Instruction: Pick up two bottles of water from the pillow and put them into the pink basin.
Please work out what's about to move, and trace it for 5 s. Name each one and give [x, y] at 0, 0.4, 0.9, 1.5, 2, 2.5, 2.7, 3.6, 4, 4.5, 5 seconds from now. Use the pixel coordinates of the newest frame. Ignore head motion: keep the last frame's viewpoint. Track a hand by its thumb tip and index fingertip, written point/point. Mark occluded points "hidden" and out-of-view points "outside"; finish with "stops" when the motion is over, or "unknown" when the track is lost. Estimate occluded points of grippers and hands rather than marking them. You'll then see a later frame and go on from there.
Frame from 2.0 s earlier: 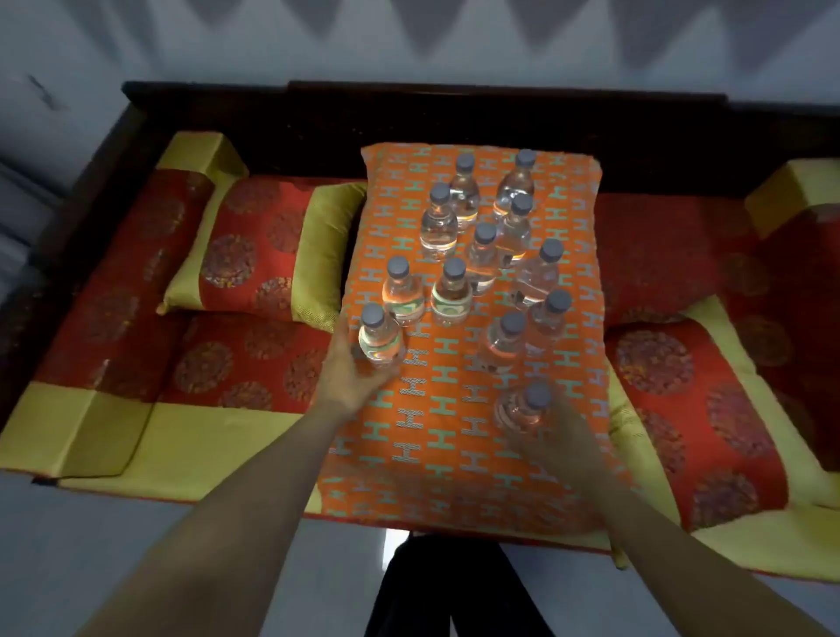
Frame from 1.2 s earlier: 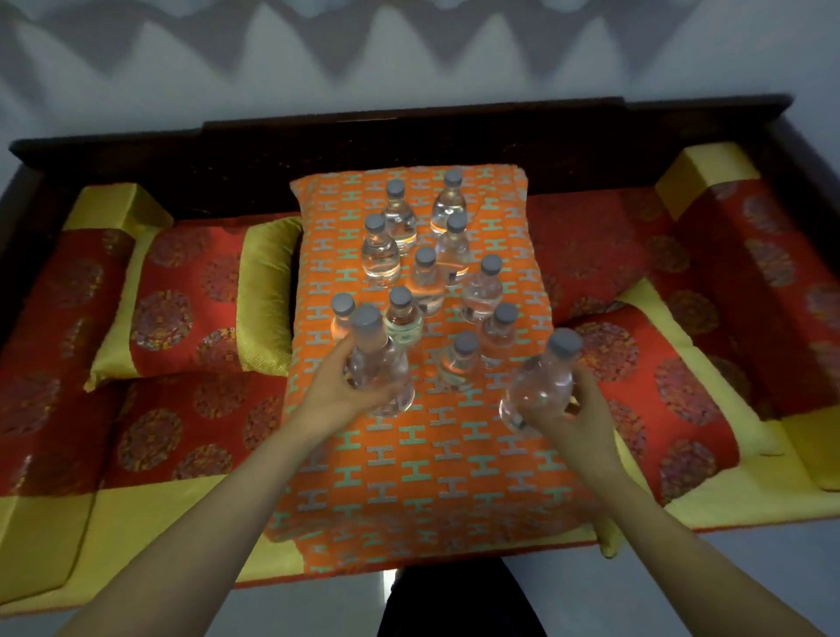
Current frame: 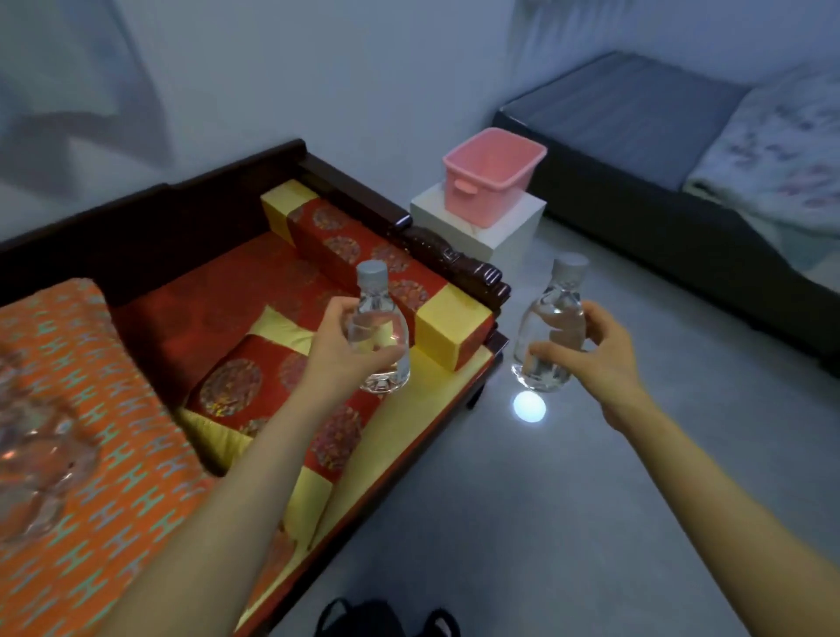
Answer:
clear water bottle with gray cap: [378, 332] [443, 260] [500, 187] [541, 141] [510, 123] [487, 152] [483, 171] [479, 184] stops
clear water bottle with gray cap: [551, 328] [615, 264] [641, 171] [661, 98] [589, 84] [523, 119] [506, 141] [497, 148] [496, 144] [505, 125] hidden
left hand: [403, 351]/[374, 313] [465, 271]/[443, 238] [520, 192]/[504, 168] [563, 139]/[547, 122] [535, 115]/[512, 108] [504, 143]/[486, 134] [497, 163]/[481, 155] [492, 173]/[474, 164] [492, 167]/[478, 160] [480, 139]/[469, 138] [470, 94]/[457, 89]
right hand: [532, 347]/[553, 309] [593, 278]/[618, 251] [624, 184]/[643, 161] [646, 113]/[657, 91] [580, 99]/[583, 84] [518, 133]/[517, 122] [500, 154]/[503, 143] [497, 153]/[495, 153] [496, 150]/[491, 149] [491, 111]/[487, 109] [478, 69]/[465, 71]

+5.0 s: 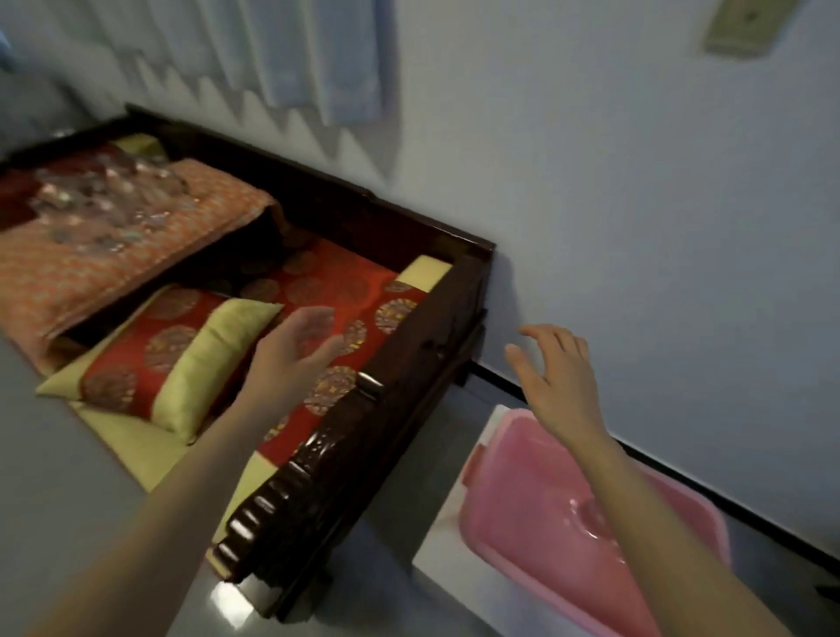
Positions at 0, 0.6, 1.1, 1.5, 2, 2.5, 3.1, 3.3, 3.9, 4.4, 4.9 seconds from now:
clear water bottle with gray cap: hidden [54, 202] [54, 202] [54, 202] [54, 202] [54, 202] [54, 202] [54, 204] [46, 197] [4, 166] outside
clear water bottle with gray cap: hidden hidden [51, 233] [51, 233] [51, 233] [51, 233] [51, 233] [52, 233] [32, 219] outside outside
left hand: [341, 336]/[337, 310] outside outside outside outside outside outside/[22, 166] [21, 201]/[39, 178] [6, 188]/[31, 176] outside outside
right hand: [511, 346]/[518, 330] outside outside outside outside outside [11, 218]/[34, 209] [28, 220]/[45, 217] [4, 203]/[27, 205] outside outside

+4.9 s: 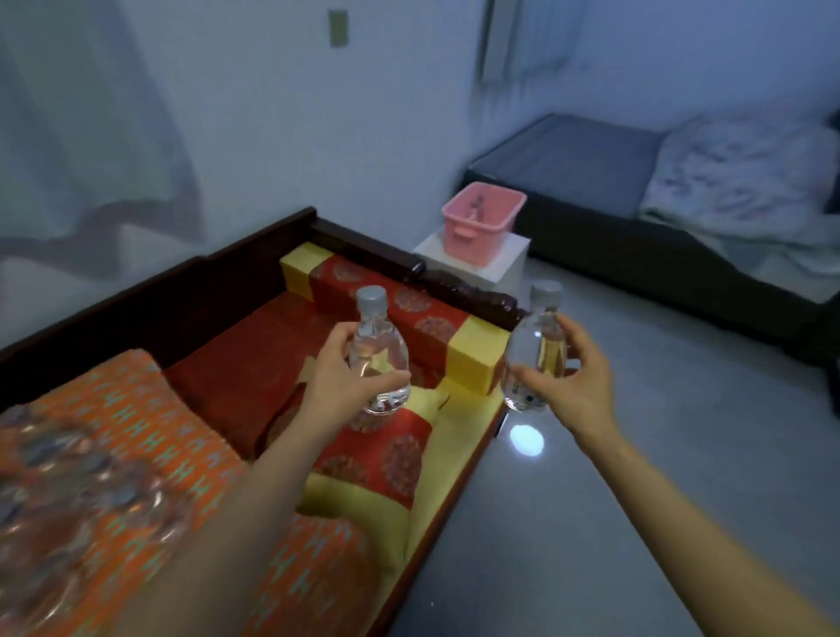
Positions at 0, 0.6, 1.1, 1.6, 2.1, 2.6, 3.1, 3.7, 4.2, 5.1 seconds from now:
clear water bottle with gray cap: [377, 355] [520, 251] [545, 205] [555, 161] [503, 158] [479, 187] [466, 225] [467, 230] [469, 215] [473, 216]
clear water bottle with gray cap: [535, 351] [647, 260] [640, 204] [618, 153] [556, 144] [509, 177] [494, 217] [492, 221] [494, 214] [498, 216]
left hand: [408, 382]/[376, 337] [553, 262]/[522, 231] [570, 210]/[551, 188] [581, 159]/[555, 148] [523, 155]/[500, 149] [495, 181]/[476, 176] [478, 221]/[461, 215] [476, 225]/[462, 220] [474, 208]/[471, 207] [470, 176]/[454, 170]
right hand: [510, 370]/[546, 317] [637, 264]/[667, 228] [635, 202]/[654, 175] [619, 152]/[625, 132] [557, 141]/[559, 127] [507, 172]/[511, 161] [488, 215]/[494, 205] [489, 212]/[491, 209] [496, 203]/[494, 201] [480, 157]/[473, 154]

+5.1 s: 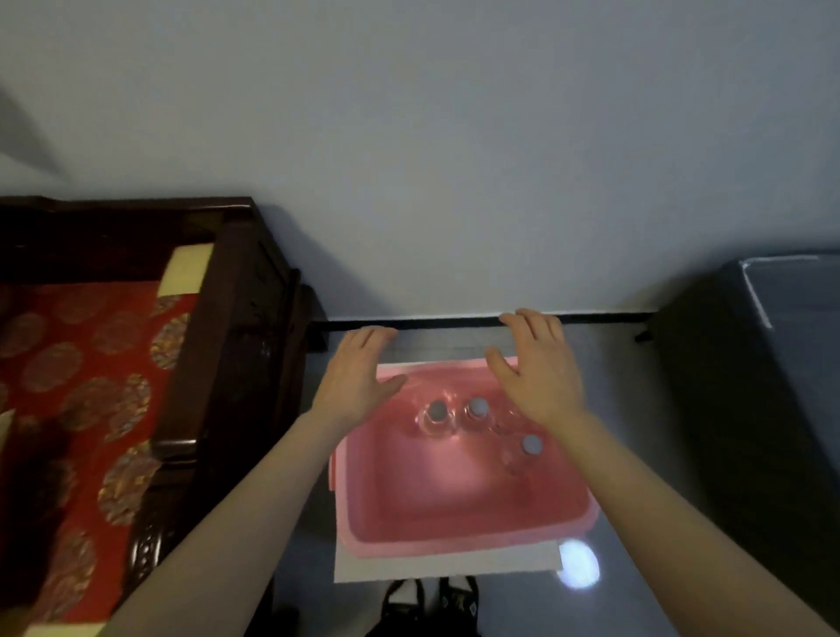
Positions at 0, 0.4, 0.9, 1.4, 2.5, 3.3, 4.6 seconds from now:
left hand: [404, 377]/[392, 330] [66, 490]/outside unknown
right hand: [492, 349]/[504, 320] [251, 370]/[260, 305] outside outside outside outside outside

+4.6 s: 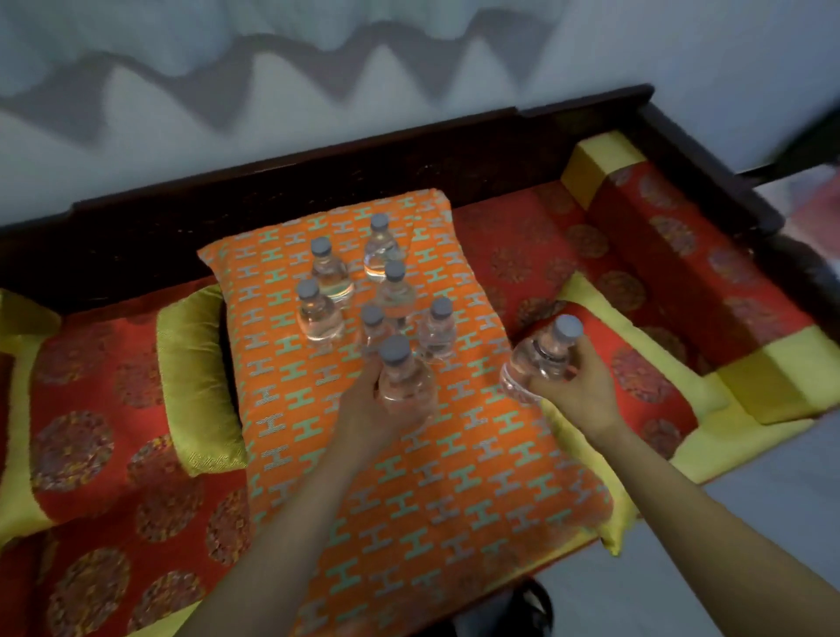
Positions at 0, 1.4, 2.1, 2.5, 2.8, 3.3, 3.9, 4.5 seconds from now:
clear water bottle with gray cap: [404, 381] outside outside outside outside outside outside outside
clear water bottle with gray cap: [541, 360] outside outside outside outside outside outside outside
left hand: [432, 404]/[410, 363] outside outside outside outside outside outside outside
right hand: [521, 377]/[542, 340] outside outside outside outside outside outside outside

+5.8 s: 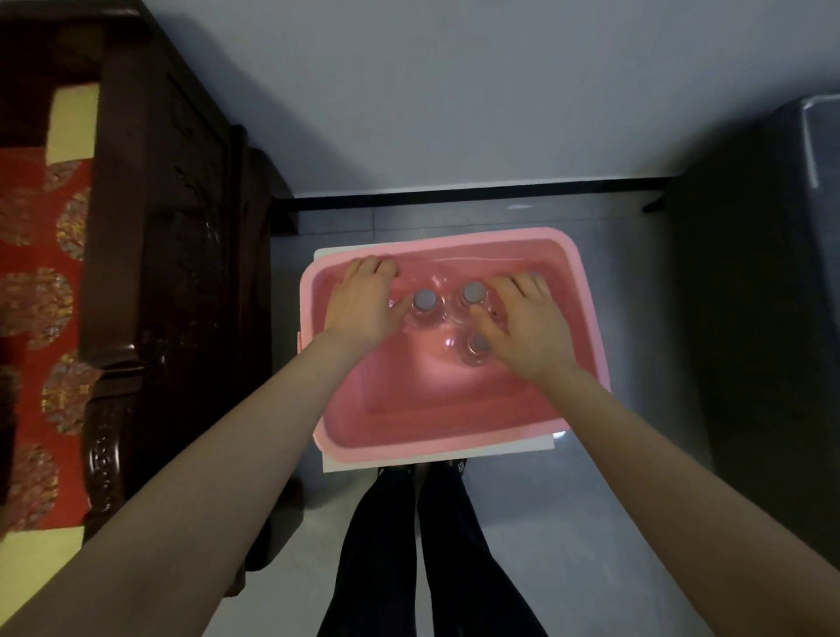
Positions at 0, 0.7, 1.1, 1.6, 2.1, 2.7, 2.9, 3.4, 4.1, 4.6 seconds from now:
left hand: [407, 296]/[394, 272] outside unknown
right hand: [478, 309]/[489, 291] [159, 374]/[170, 301] outside outside outside outside outside outside outside outside

